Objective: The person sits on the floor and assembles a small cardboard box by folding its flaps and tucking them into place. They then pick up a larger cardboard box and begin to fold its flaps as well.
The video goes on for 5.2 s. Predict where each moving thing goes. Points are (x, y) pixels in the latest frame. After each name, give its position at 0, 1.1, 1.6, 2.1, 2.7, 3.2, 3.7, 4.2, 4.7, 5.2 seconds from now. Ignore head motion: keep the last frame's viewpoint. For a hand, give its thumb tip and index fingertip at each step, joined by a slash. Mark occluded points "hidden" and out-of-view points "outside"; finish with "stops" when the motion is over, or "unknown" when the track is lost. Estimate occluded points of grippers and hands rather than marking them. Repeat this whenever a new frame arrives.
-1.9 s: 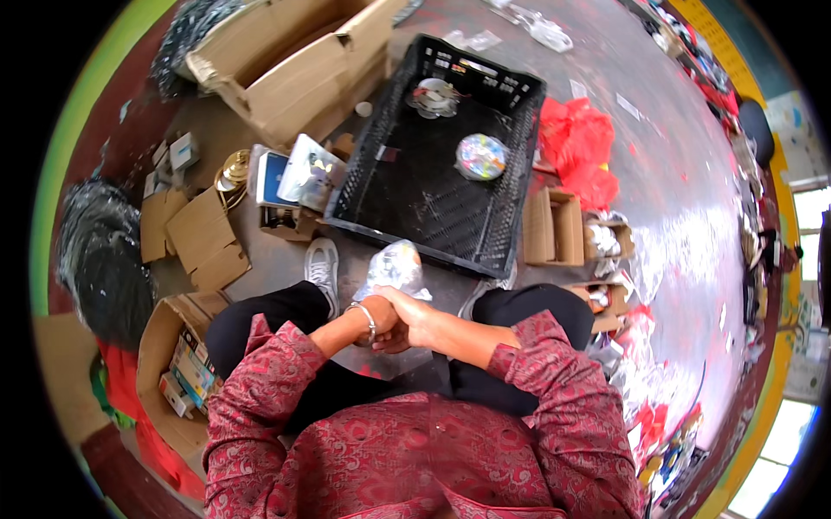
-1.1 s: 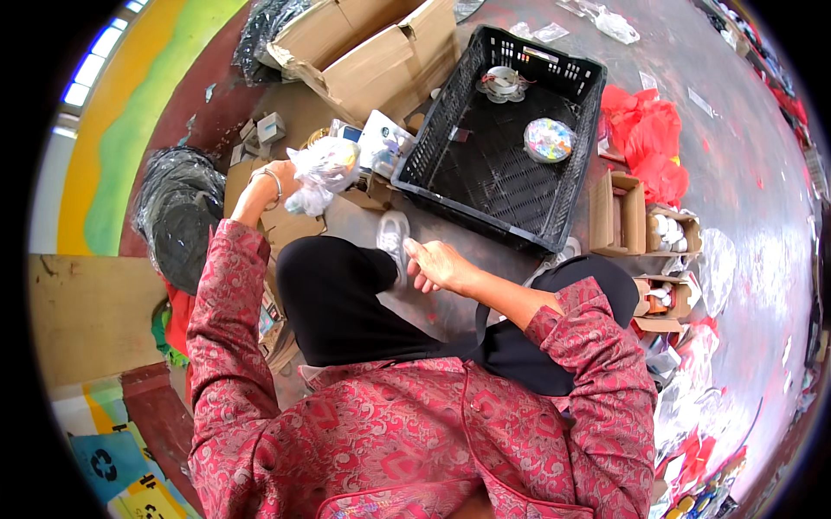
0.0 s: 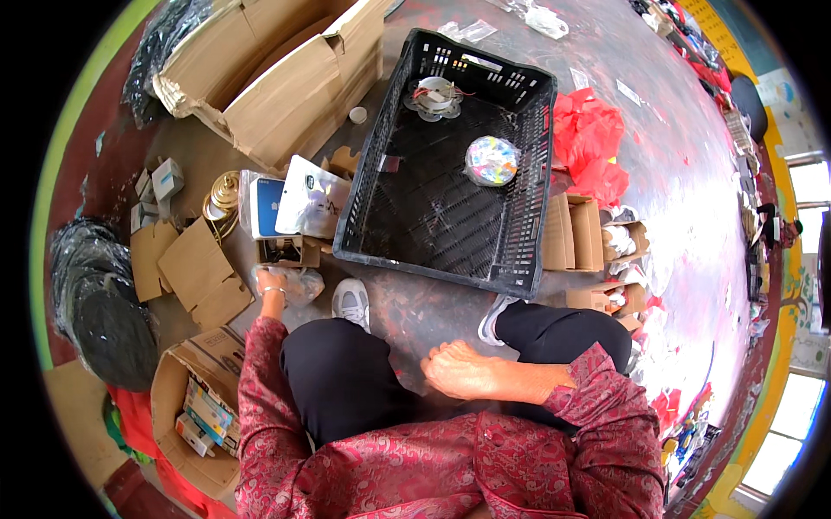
round clear bag of colorful pieces: (492, 161) (492, 161) (492, 161) (492, 161) (493, 168) (469, 208) (479, 177) (632, 278) (548, 355) (574, 335)
left hand: (278, 275)/(264, 268) (417, 265)/(422, 251) (433, 310)/(434, 296) (450, 327)/(444, 323) (440, 326)/(441, 314) (440, 336)/(442, 322) (445, 336)/(445, 327) (435, 325)/(437, 312) (423, 334)/(421, 321) (459, 324)/(454, 319)
right hand: (433, 379)/(441, 368) (435, 340)/(431, 335) (459, 350)/(464, 338) (521, 181)/(514, 174) (491, 175)/(491, 159) (465, 211)/(467, 192) (487, 170)/(492, 167) (655, 284)/(653, 277) (548, 352)/(564, 351) (586, 323)/(596, 322)

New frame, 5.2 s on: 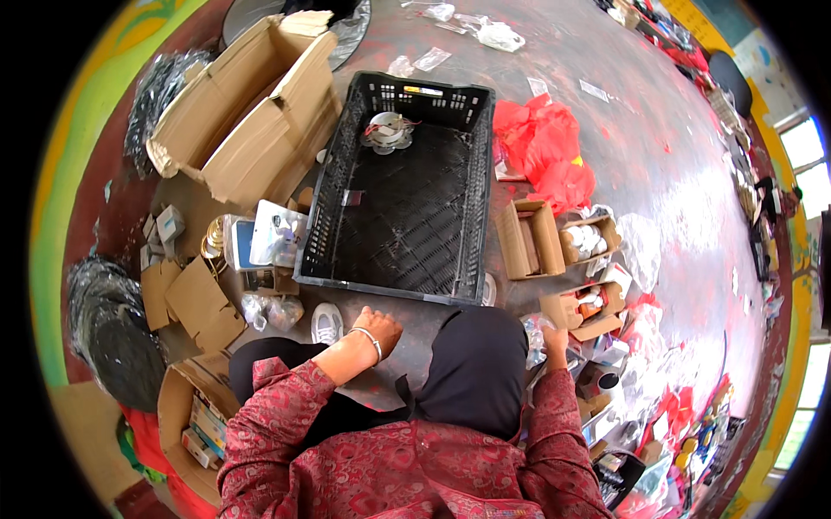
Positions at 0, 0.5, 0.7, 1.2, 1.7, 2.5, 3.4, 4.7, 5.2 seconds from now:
flower-shaped lamp fixture with wires: (387, 132) (387, 132) (387, 132) (387, 132) (377, 138) (376, 221) (415, 136) (534, 350) (541, 348)
left hand: (391, 336)/(387, 332) (377, 346)/(374, 338) (386, 353)/(383, 343) (362, 357)/(359, 332) (354, 336)/(355, 319) (375, 354)/(373, 343) (361, 342)/(359, 329) (330, 370)/(329, 354) (344, 369)/(342, 356)
right hand: (545, 325)/(556, 322) (457, 190)/(455, 204) (393, 203)/(396, 210) (375, 168)/(374, 171) (377, 162)/(374, 162) (387, 239)/(385, 237) (441, 157)/(439, 154) (533, 364)/(533, 364) (546, 373)/(545, 370)

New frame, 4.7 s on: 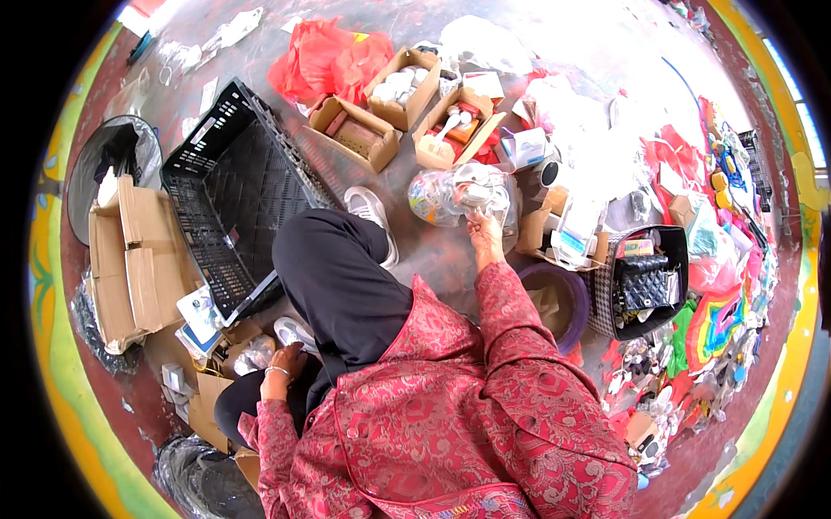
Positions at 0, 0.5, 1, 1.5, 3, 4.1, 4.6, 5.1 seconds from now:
black plastic crate: (247, 197) (247, 197) (247, 197) (247, 197) (266, 202) (181, 72) stops
left hand: (305, 355)/(300, 345) (313, 346)/(310, 338) (293, 335)/(288, 331) (283, 302)/(271, 305) (291, 282)/(304, 285) (293, 287)/(297, 283) (318, 364)/(312, 347) (320, 345)/(313, 332)
right hand: (477, 210)/(479, 209) (501, 206)/(500, 205) (425, 141)/(419, 149) (278, 278)/(259, 255) (312, 280)/(315, 283) (284, 246)/(285, 253) (212, 270)/(223, 280) (318, 214)/(318, 223)

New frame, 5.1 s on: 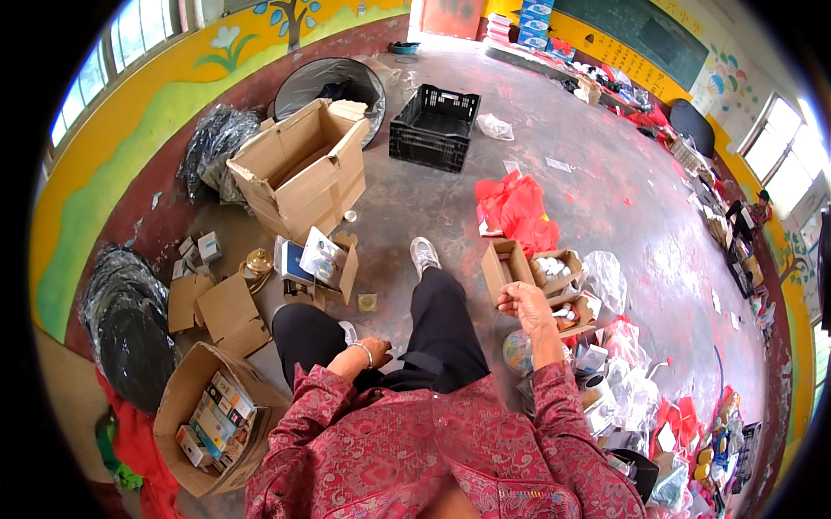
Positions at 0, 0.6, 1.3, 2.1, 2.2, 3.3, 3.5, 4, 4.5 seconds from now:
left hand: (389, 360)/(388, 349) (382, 369)/(378, 361) (394, 375)/(394, 373) (401, 348)/(397, 347) (401, 347)/(398, 345) (398, 363)/(404, 356) (404, 361)/(408, 355) (403, 359)/(404, 355) (395, 352)/(396, 350)
right hand: (510, 288)/(504, 292) (458, 264)/(458, 273) (406, 289)/(401, 282) (394, 300)/(390, 296) (393, 300)/(389, 296) (354, 310)/(354, 302) (353, 313)/(354, 304) (356, 337)/(354, 334) (367, 312)/(369, 314)

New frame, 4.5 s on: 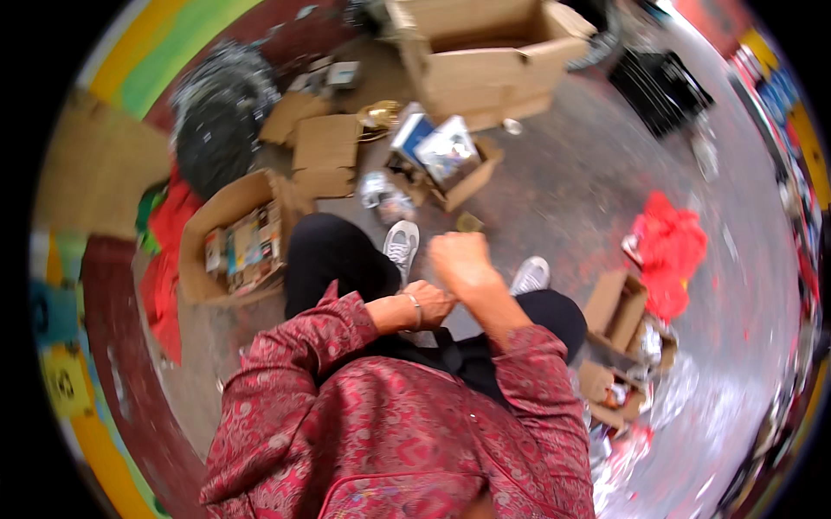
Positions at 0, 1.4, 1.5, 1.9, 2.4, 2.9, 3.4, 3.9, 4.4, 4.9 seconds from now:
small foldable cardboard box: (326, 156) (326, 156) (320, 155) (297, 148) (257, 135) (393, 131) (510, 157) (567, 162) (586, 186) (578, 183)
left hand: (441, 311)/(445, 308) (343, 179)/(355, 167) (340, 180)/(345, 167) (318, 162)/(316, 158) (246, 134)/(238, 120) (326, 140)/(329, 110) (436, 121)/(458, 129) (510, 120)/(545, 136) (525, 131)/(550, 147) (520, 164)/(529, 169)
right hand: (440, 258)/(441, 259) (477, 282)/(477, 261) (474, 279)/(474, 259) (471, 273)/(469, 254) (471, 291)/(471, 268) (512, 209)/(529, 197) (576, 206)/(592, 199) (646, 238)/(637, 227) (632, 239)/(633, 234) (638, 232)/(636, 231)

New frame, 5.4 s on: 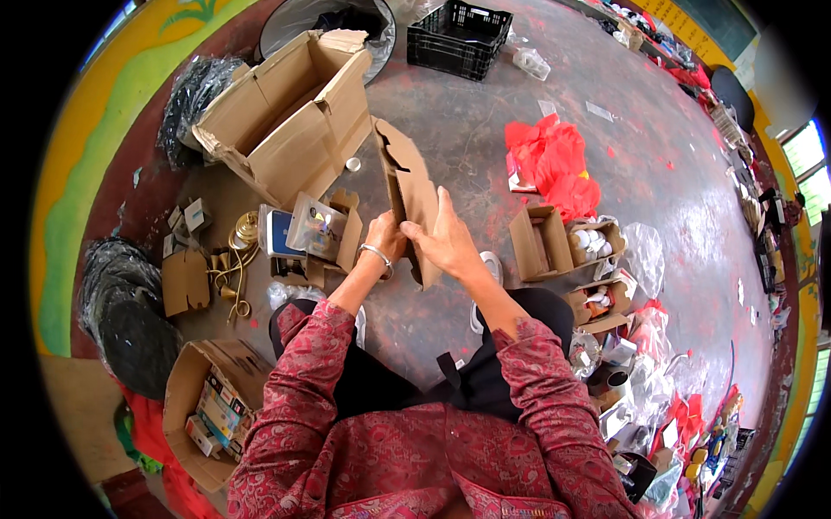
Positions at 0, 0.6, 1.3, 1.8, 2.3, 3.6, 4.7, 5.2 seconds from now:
small foldable cardboard box: (410, 199) (427, 208) (439, 192) (429, 216) (413, 214) (431, 210) (460, 212) (451, 213)
left hand: (401, 224)/(399, 222) (394, 232)/(391, 235) (385, 224)/(386, 207) (384, 226)/(389, 227) (377, 222)/(378, 222) (398, 236)/(395, 208) (434, 256)/(435, 228) (437, 233)/(418, 212)
right hand: (409, 225)/(445, 187) (449, 228)/(470, 185) (493, 202)/(501, 162) (479, 193)/(483, 170) (423, 236)/(444, 219) (450, 228)/(458, 231) (468, 240)/(471, 242) (469, 246)/(470, 246)

